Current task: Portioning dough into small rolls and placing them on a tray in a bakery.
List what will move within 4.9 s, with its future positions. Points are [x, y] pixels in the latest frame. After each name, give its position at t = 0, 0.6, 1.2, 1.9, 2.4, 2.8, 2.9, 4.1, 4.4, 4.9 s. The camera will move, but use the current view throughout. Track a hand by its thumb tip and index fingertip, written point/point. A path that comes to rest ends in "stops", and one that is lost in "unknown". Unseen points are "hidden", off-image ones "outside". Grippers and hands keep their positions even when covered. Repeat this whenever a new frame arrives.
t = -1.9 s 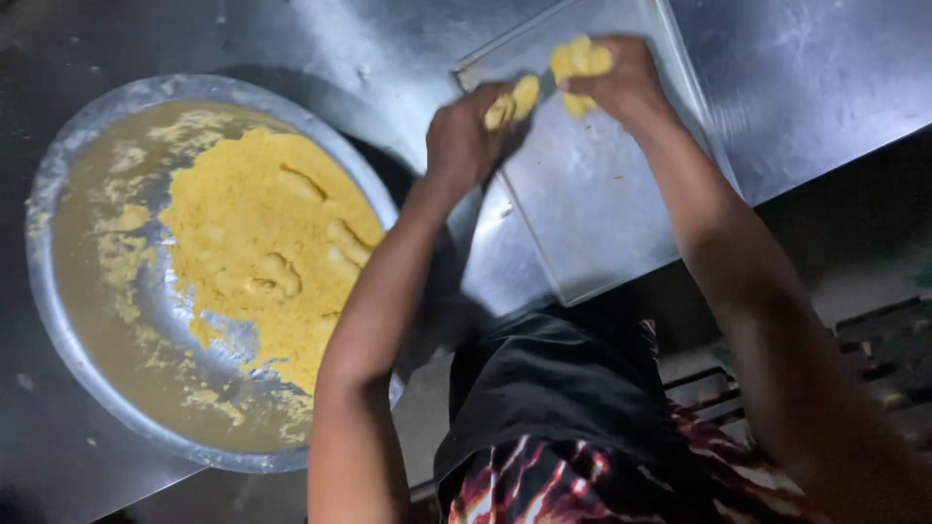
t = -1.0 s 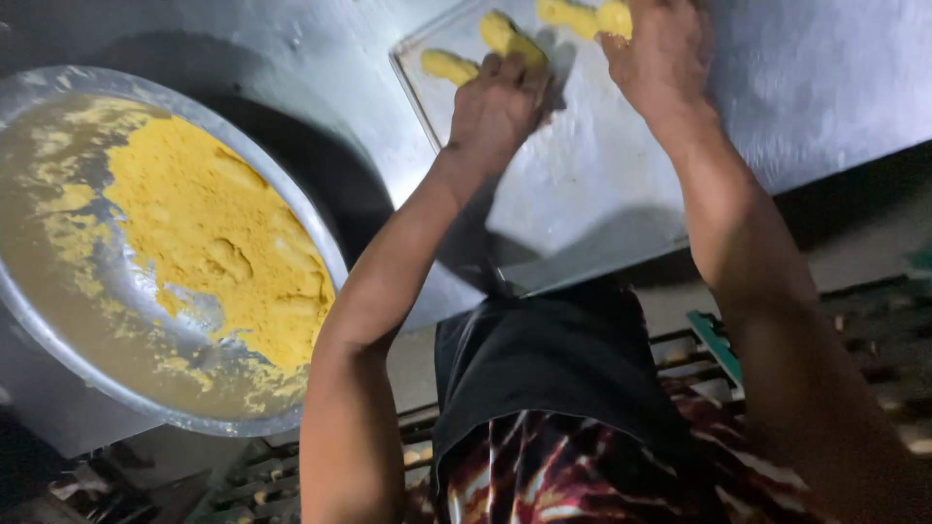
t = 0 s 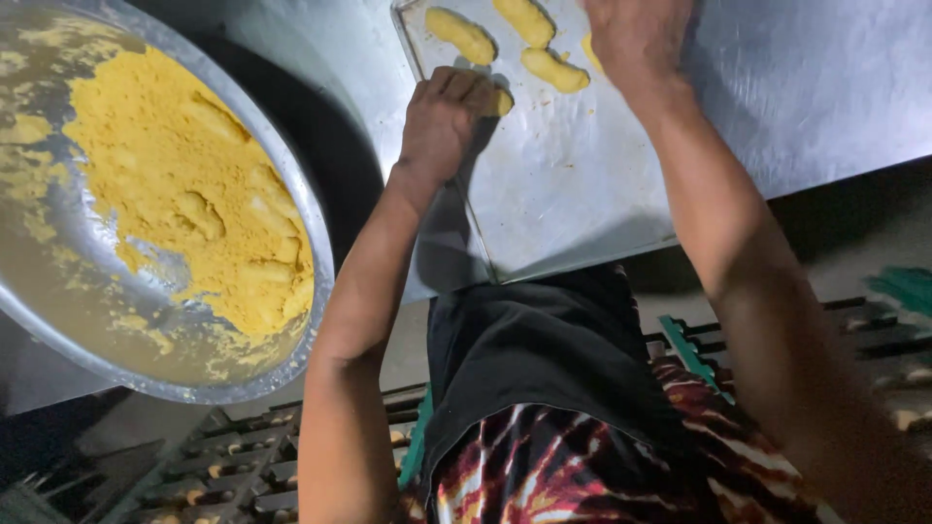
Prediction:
bunch of yellow dough rolls: [488, 51] [479, 54] [396, 110] stops
bunch of yellow dough rolls: [590, 48] [583, 46] [443, 58] stops
bunch of yellow dough rolls: hidden hidden hidden [190, 212] [145, 278] [285, 241] [290, 250] [180, 282] [185, 291] [217, 303]
bunch of yellow dough rolls: hidden hidden hidden hidden [237, 193] [231, 173] [238, 175] [225, 217] [248, 239] [290, 278]
left hand: [473, 110]/[487, 89] [464, 102]/[474, 82] [233, 252]/[212, 222] [230, 210]/[206, 201] [162, 260]/[157, 248] [308, 250]/[293, 229] [309, 257]/[301, 238] [198, 266]/[193, 248] [200, 271]/[194, 256] [255, 286]/[246, 263]
right hand: [586, 2]/[590, 4] [534, 88]/[533, 59] [486, 51]/[468, 30] [292, 195]/[273, 181] [249, 181]/[245, 156] [223, 153]/[225, 135] [233, 159]/[230, 137] [223, 203]/[220, 176] [292, 185]/[281, 158] [305, 272]/[296, 241]

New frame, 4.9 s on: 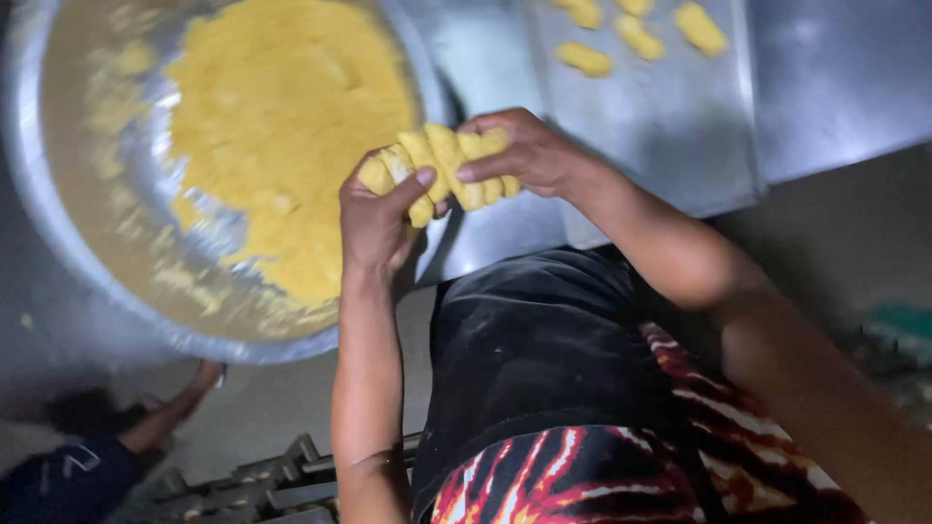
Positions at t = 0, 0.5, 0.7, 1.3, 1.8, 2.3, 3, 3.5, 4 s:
bunch of yellow dough rolls: [405, 170] [594, 135] [598, 125] [579, 129] [568, 130] [570, 125] [567, 124] [502, 126] [502, 126]
bunch of yellow dough rolls: [481, 163] [629, 106] [630, 94] [653, 96] [651, 89] [639, 81] [649, 83] [586, 112] [586, 112]
left hand: [430, 171]/[419, 147] [577, 132]/[592, 121] [571, 131]/[579, 124] [631, 153]/[637, 142] [535, 118]/[536, 112] [552, 154]/[559, 141] [537, 161]/[539, 139] [438, 192]/[425, 170] [254, 274]/[235, 269]
right hand: [469, 176]/[451, 149] [631, 130]/[634, 109] [635, 111]/[645, 88] [676, 137]/[682, 116] [672, 86]/[672, 65] [609, 105]/[611, 85] [653, 126]/[667, 106] [551, 97]/[547, 79] [287, 118]/[276, 93]

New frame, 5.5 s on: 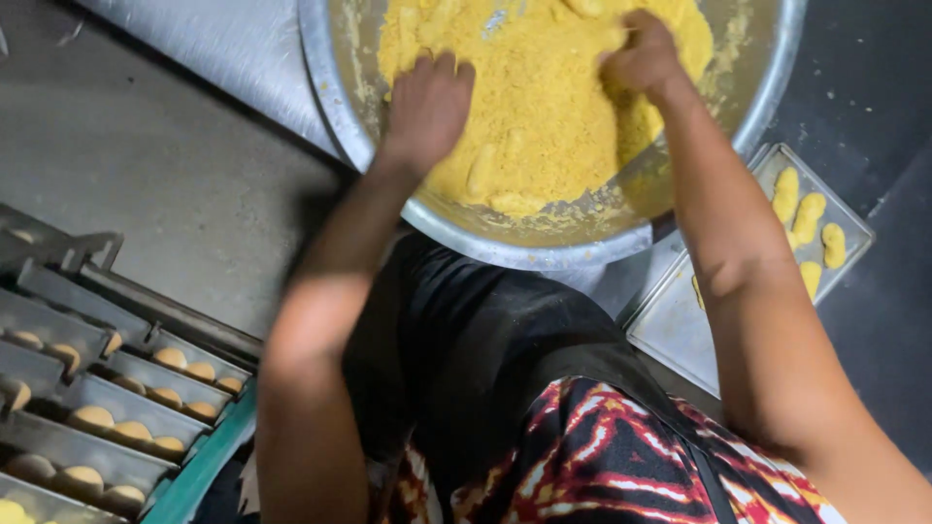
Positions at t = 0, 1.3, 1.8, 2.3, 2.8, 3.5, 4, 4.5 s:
small bunch of yellow dough rolls: hidden [610, 151] [612, 301] [601, 290] [599, 294] hidden hidden [623, 300]
yellow dough roll: hidden [664, 228] [601, 311] [592, 297] [594, 317] stops
left hand: [455, 99]/[461, 79] [603, 177]/[621, 147] [606, 301]/[612, 296] [616, 316]/[622, 313] [607, 259]/[618, 257] [614, 4]/outside outside [573, 212]/[570, 179]
right hand: [607, 55]/[625, 32] [707, 252]/[709, 229] [646, 333]/[660, 321] [646, 337]/[663, 331] [647, 292]/[657, 287] [605, 57]/[605, 35] [600, 8]/outside [744, 250]/[740, 248]

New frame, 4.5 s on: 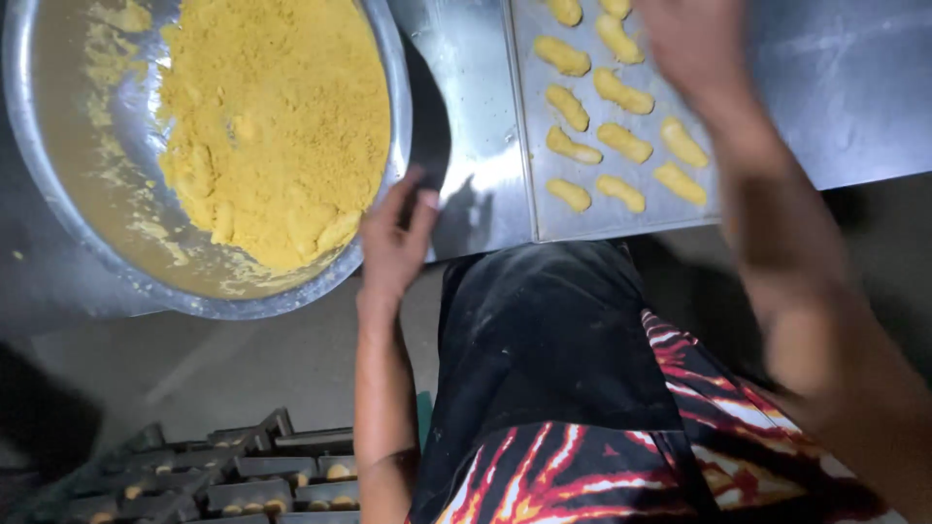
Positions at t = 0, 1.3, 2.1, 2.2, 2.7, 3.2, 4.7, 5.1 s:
rectangular metal baking tray: [623, 90] [669, 106] outside outside stops
bunch of yellow dough rolls: [587, 132] [624, 139] [909, 101] [914, 84] stops
bunch of yellow dough rolls: [663, 116] [684, 122] outside outside hidden hidden hidden hidden
small bunch of yellow dough rolls: [594, 194] [660, 204] outside outside stops
yellow dough roll: [680, 183] [729, 190] outside outside stops
left hand: [432, 193]/[414, 169] [551, 257]/[547, 243] [735, 254]/[745, 217] [694, 244]/[703, 212] [556, 203]/[545, 171] [388, 236]/[376, 226] [393, 247]/[386, 244] [397, 254]/[391, 255]
right hand: [683, 20]/[679, 20] [748, 221]/[744, 193] [865, 214]/[843, 201] [858, 218]/[859, 211] [907, 124]/[899, 132] [923, 82]/[921, 82] [373, 66]/[386, 69] [340, 125]/[335, 120]

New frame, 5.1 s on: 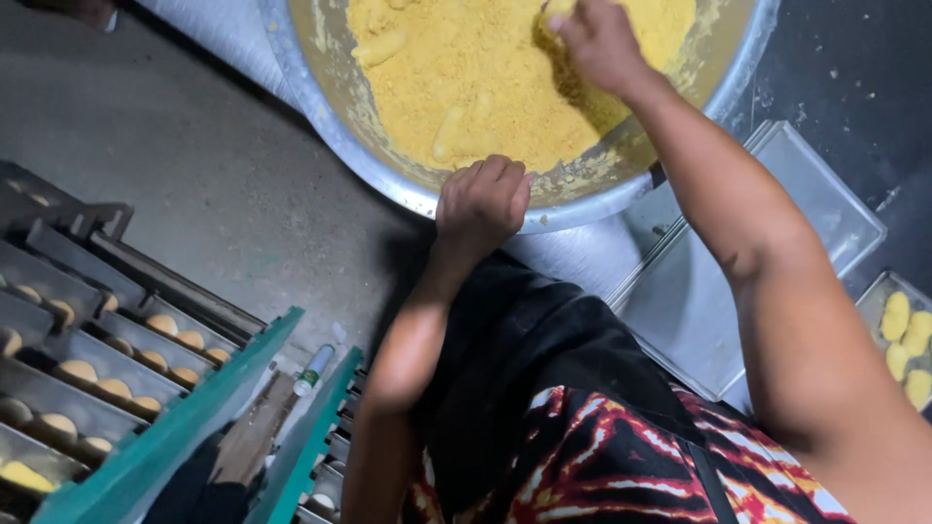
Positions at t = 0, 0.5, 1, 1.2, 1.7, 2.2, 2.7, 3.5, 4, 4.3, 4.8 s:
yellow dough roll: [556, 15] [763, 170] [763, 377] hidden hidden hidden hidden hidden hidden hidden hidden
bunch of yellow dough rolls: hidden hidden hidden hidden hidden hidden hidden outside outside [356, 12] outside
bunch of yellow dough rolls: hidden hidden hidden hidden hidden hidden hidden hidden [435, 176] [448, 170] [577, 172]
left hand: [531, 182]/[520, 177] [493, 175]/[487, 166] [443, 180]/[436, 169] [417, 163]/[408, 151] [449, 144]/[439, 121] [364, 112]/[352, 82] [401, 103]/[402, 76] [419, 40]/[417, 3] outside [369, 43]/outside outside
right hand: [555, 22]/[549, 12] [783, 163]/[781, 151] [753, 384]/[774, 376] [747, 371]/[749, 367] [777, 254]/[788, 241] [455, 171]/[438, 111] [527, 225]/[498, 173] [558, 207]/[541, 197] [446, 191]/[434, 174] [442, 184]/[447, 169] [573, 176]/[571, 133]

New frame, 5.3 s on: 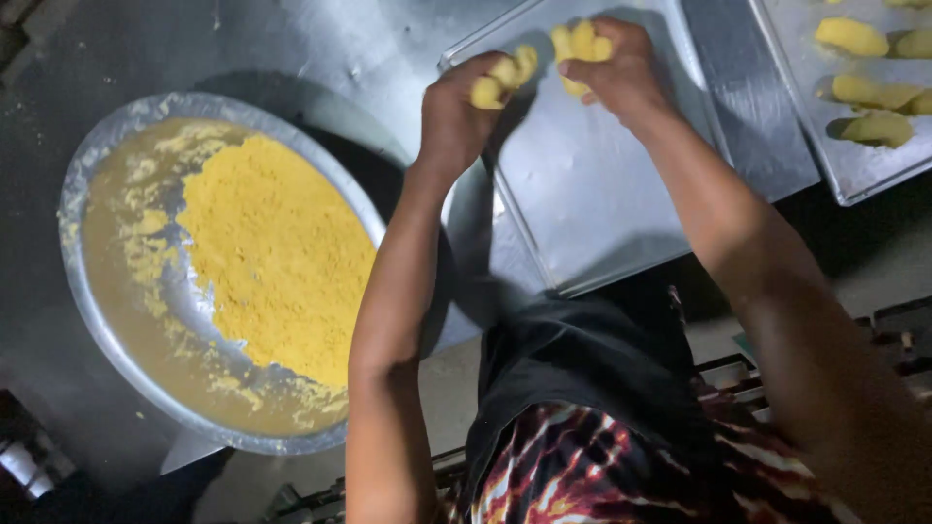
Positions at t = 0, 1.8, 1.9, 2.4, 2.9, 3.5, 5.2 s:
bunch of yellow dough rolls: [504, 79] [525, 69] [524, 73] [410, 86] stops
bunch of yellow dough rolls: [580, 54] [615, 24] [610, 20] [481, 10] stops
left hand: [504, 100]/[501, 69] [516, 112]/[525, 99] [511, 117]/[521, 100] [310, 318]/[288, 314] [304, 340]/[279, 337] [298, 336]/[281, 332] [319, 320]/[301, 288]
right hand: [558, 67]/[567, 44] [620, 14]/outside [622, 15]/outside [456, 17]/outside [289, 182]/[286, 138] [322, 225]/[315, 186] [270, 182]/[257, 178]

